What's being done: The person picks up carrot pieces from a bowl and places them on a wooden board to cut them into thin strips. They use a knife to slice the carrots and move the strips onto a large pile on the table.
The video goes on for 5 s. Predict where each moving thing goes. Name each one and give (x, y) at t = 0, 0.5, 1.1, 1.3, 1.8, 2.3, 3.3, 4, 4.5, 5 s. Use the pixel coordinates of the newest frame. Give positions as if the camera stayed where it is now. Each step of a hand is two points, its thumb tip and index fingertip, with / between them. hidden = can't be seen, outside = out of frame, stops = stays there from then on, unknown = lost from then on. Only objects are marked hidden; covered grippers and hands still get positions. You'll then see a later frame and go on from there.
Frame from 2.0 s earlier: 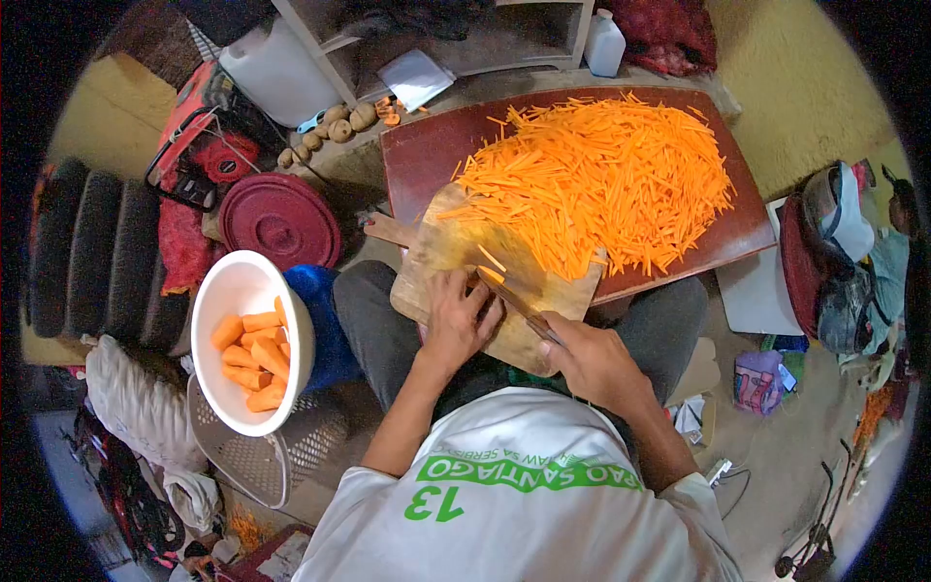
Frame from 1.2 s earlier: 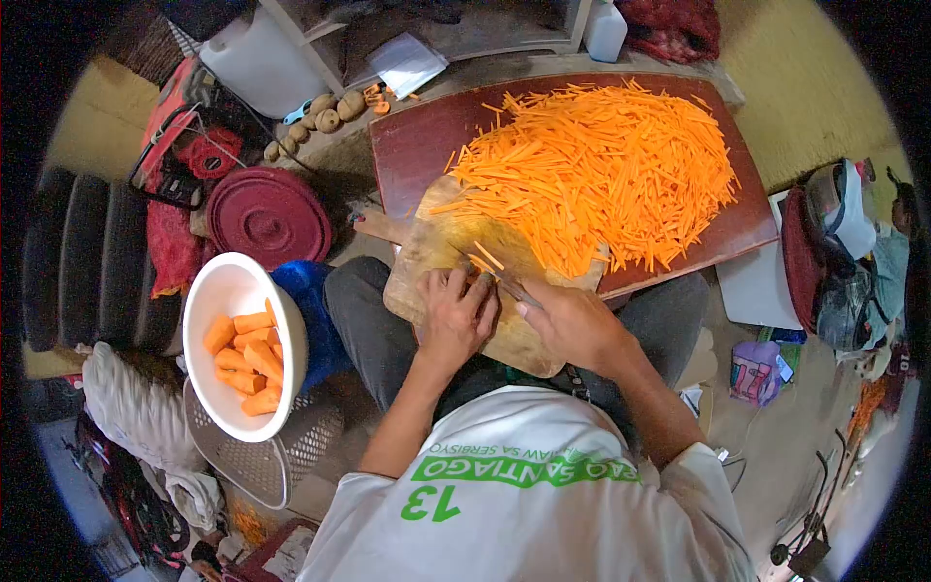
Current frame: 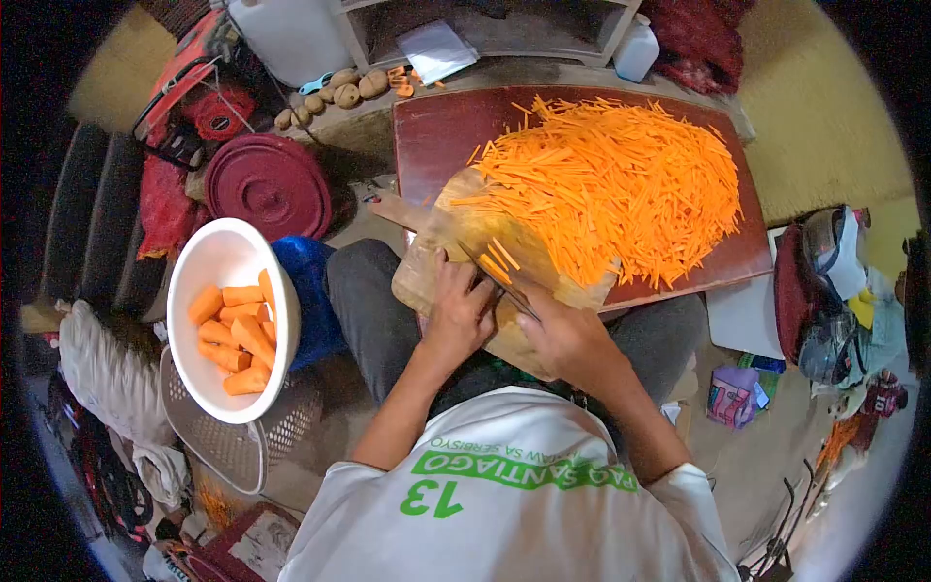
striped cleaver knife with wooden handle: (509, 288) (499, 283) (514, 296) (506, 286) (505, 287) (512, 287) (515, 293) (517, 307) (521, 279) (611, 227)
small bunch of carrot strips: (496, 265) (499, 264) (500, 265) (500, 264) (501, 265) (498, 261) (501, 263) (500, 267) (533, 254) hidden
left hand: (491, 299)/(500, 279) (485, 300)/(491, 282) (478, 304)/(484, 281) (483, 297)/(486, 281) (481, 293)/(483, 280) (482, 294)/(482, 281) (490, 289)/(484, 278) (487, 292)/(482, 282) (472, 288)/(471, 283) (472, 215)/(478, 195)
right hand: (525, 324)/(524, 290) (518, 321)/(518, 294) (528, 329)/(525, 301) (521, 318)/(521, 294) (520, 322)/(523, 299) (535, 322)/(532, 306) (534, 331)/(531, 303) (533, 341)/(531, 316) (548, 307)/(537, 292) (630, 272)/(624, 260)

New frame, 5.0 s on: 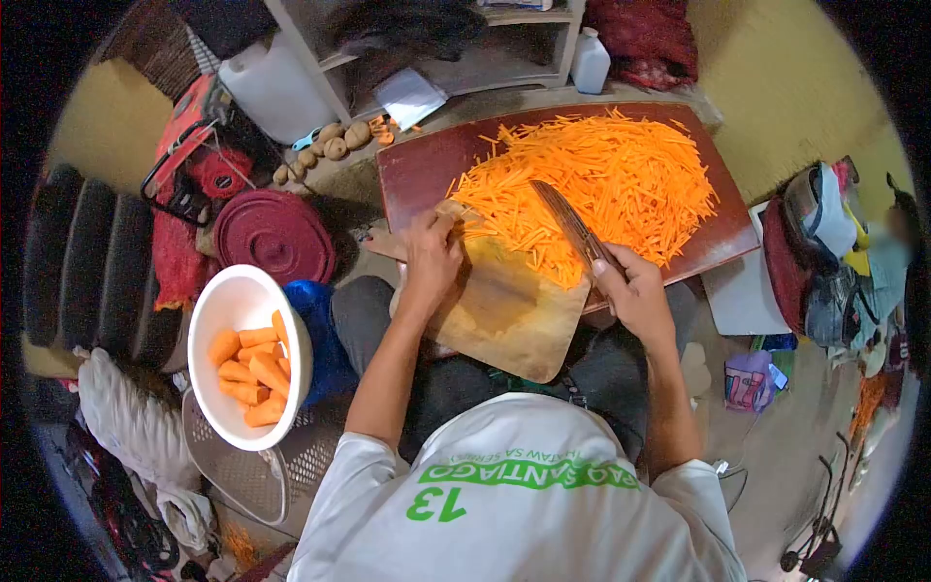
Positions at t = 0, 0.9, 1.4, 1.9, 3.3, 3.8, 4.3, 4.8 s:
striped cleaver knife with wooden handle: (577, 230) (533, 307) (532, 243) (558, 218) (503, 290) (512, 292) stops
left hand: (451, 241)/(455, 221) (437, 249)/(437, 239) (440, 251)/(439, 242) (450, 257)/(447, 246) (450, 248)/(443, 240) (453, 254)/(446, 244) stops
right hand: (595, 265)/(591, 257) (564, 336)/(563, 328) (548, 256)/(551, 259) (585, 243)/(587, 232) (527, 334)/(528, 312) (613, 303)/(613, 297) (614, 301)/(611, 295) (671, 305)/(701, 284)

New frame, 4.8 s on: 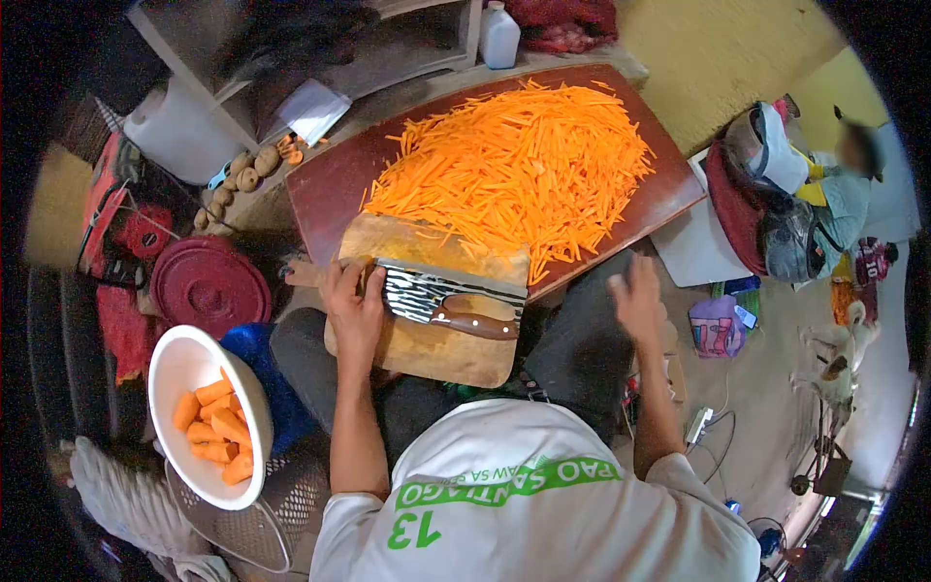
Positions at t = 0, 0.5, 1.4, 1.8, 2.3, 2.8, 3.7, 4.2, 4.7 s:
left hand: (379, 271)/(368, 262) (372, 267)/(364, 260) (348, 239)/(343, 234) (355, 238)/(350, 233) stops
right hand: (620, 276)/(648, 248) (609, 282)/(633, 252) (628, 396)/(631, 382) (625, 386)/(625, 380) (630, 388)/(633, 385) stops

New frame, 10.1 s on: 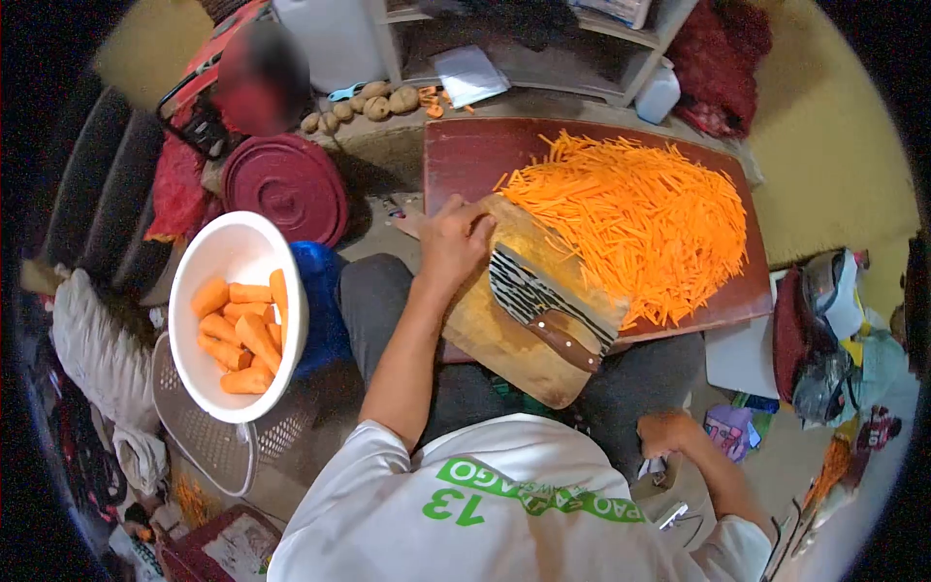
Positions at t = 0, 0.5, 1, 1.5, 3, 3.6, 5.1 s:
striped cleaver knife with wooden handle: (544, 303) (544, 303) (544, 303) (544, 303) (544, 303) (544, 303) (599, 328)
large peeled carrot piece: hidden hidden hidden hidden (407, 213) (502, 239) (523, 260)
left hand: (491, 221)/(485, 211) (273, 250)/(264, 238) (281, 296)/(280, 300) (283, 297)/(285, 297) (381, 229)/(355, 197) (491, 264)/(481, 235) (511, 285)/(502, 254)
right hand: (656, 455)/(659, 452) (654, 453)/(654, 448) (646, 454)/(649, 452) (650, 457)/(652, 453) (648, 456)/(647, 449) (640, 440)/(646, 434) (615, 382)/(621, 345)

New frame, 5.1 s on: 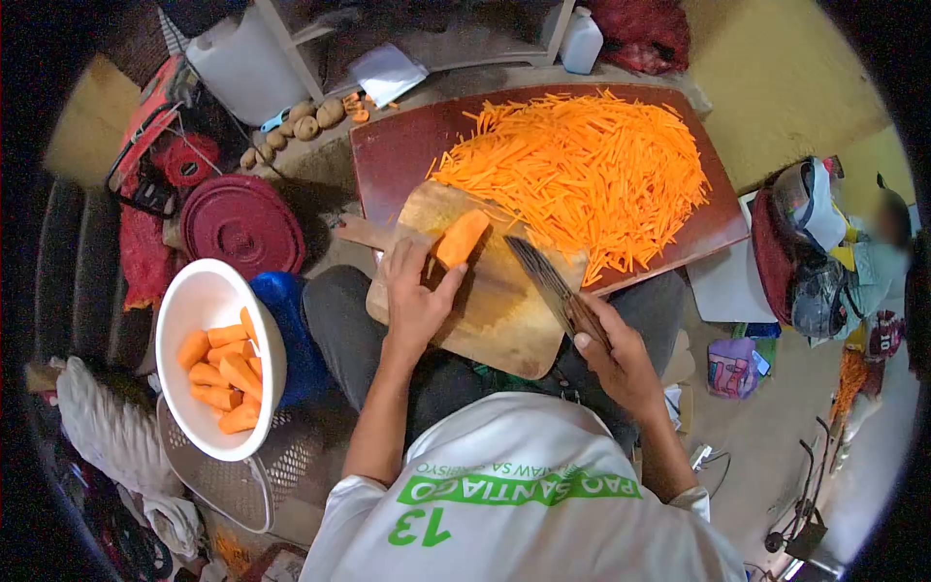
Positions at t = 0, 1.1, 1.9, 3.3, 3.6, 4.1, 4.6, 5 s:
striped cleaver knife with wooden handle: (556, 288) (499, 269) (492, 253) (484, 269) (527, 255) (542, 265) (544, 263) (510, 279)
large peeled carrot piece: (461, 239) (462, 236) (468, 233) (462, 229) (462, 232) (451, 206) (427, 155) (427, 158)
left hand: (456, 266)/(438, 238) (482, 257)/(458, 213) (457, 219)/(448, 204) (448, 221)/(432, 198) (475, 250)/(446, 213) (456, 215)/(446, 190) (437, 163)/(418, 147) (428, 171)/(412, 153)
right hand: (580, 340)/(579, 300) (516, 299)/(512, 263) (507, 289)/(509, 260) (491, 300)/(486, 266) (545, 305)/(543, 266) (556, 304)/(545, 277) (560, 305)/(554, 273) (532, 330)/(531, 295)

